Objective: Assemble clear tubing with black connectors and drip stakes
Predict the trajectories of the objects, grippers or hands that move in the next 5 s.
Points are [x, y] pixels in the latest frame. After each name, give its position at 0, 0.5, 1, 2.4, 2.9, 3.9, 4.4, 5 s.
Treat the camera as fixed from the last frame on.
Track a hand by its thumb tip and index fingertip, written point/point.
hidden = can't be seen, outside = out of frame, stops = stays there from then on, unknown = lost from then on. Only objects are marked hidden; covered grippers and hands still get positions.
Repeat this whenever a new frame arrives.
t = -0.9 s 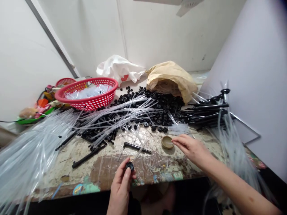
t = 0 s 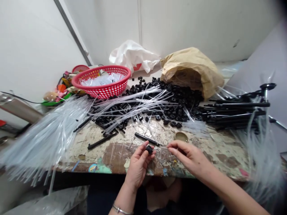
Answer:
round black connector: [149, 149] [148, 150] [149, 150] [148, 152] [150, 155] [152, 156] [146, 155] [146, 157]
long clear tube: [163, 148] [155, 152] [158, 151] [155, 153] [155, 155] [156, 157] [184, 177] [173, 172]
left hand: [148, 150]/[148, 143] [146, 152]/[147, 145] [149, 154]/[148, 145] [147, 153]/[147, 147] [149, 156]/[149, 149] [150, 156]/[150, 150] [143, 152]/[143, 150] [145, 155]/[145, 151]
right hand: [172, 149]/[168, 150] [161, 154]/[156, 154] [165, 154]/[161, 154] [160, 156]/[155, 155] [159, 158]/[157, 163] [159, 160]/[156, 165] unknown

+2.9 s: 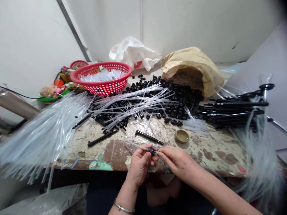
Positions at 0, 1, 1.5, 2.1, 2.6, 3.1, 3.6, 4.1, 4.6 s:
black drip stake: [149, 137] [149, 137] [149, 137] [149, 137] [143, 127] [199, 136] [208, 141] [211, 145] [191, 159]
long clear tube: [157, 152] [158, 154] [186, 173] [175, 168] [175, 167] [181, 169] [197, 172] [198, 172] [168, 156]
left hand: [151, 152]/[151, 146] [152, 152]/[152, 147] [145, 149]/[145, 147] [147, 152]/[147, 148] [147, 150]/[148, 145] [149, 150]/[149, 144] [152, 152]/[150, 145] [153, 152]/[151, 145] [152, 150]/[152, 146]

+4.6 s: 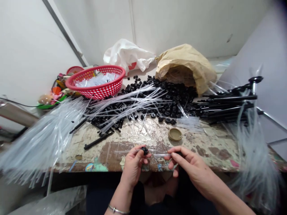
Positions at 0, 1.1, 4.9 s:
black drip stake: [180, 156] [163, 155] hidden
black drip stake: [99, 140] [99, 140] [123, 145]
long clear tube: [158, 155] [150, 155] hidden
right hand: [173, 153]/[168, 153] [152, 153]/[153, 155] [127, 137]/[125, 136]

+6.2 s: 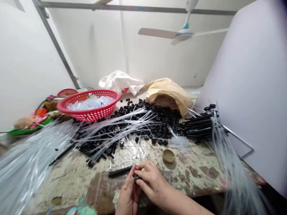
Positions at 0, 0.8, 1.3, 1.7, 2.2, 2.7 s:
round black connector: [137, 179] [139, 178] [141, 182] stops
short clear tube: hidden [119, 175] [123, 175] [123, 176] [126, 175] [123, 180]
left hand: [133, 177]/[136, 167] [141, 181]/[139, 168] [145, 185]/[143, 174] [145, 189]/[143, 175] [141, 185]/[141, 173] [140, 186]/[140, 175]
right hand: [139, 183]/[131, 174] [160, 135]/[160, 136] [157, 148]/[154, 148] [145, 152]/[143, 156] [152, 174]/[147, 175] [146, 151]/[142, 150]

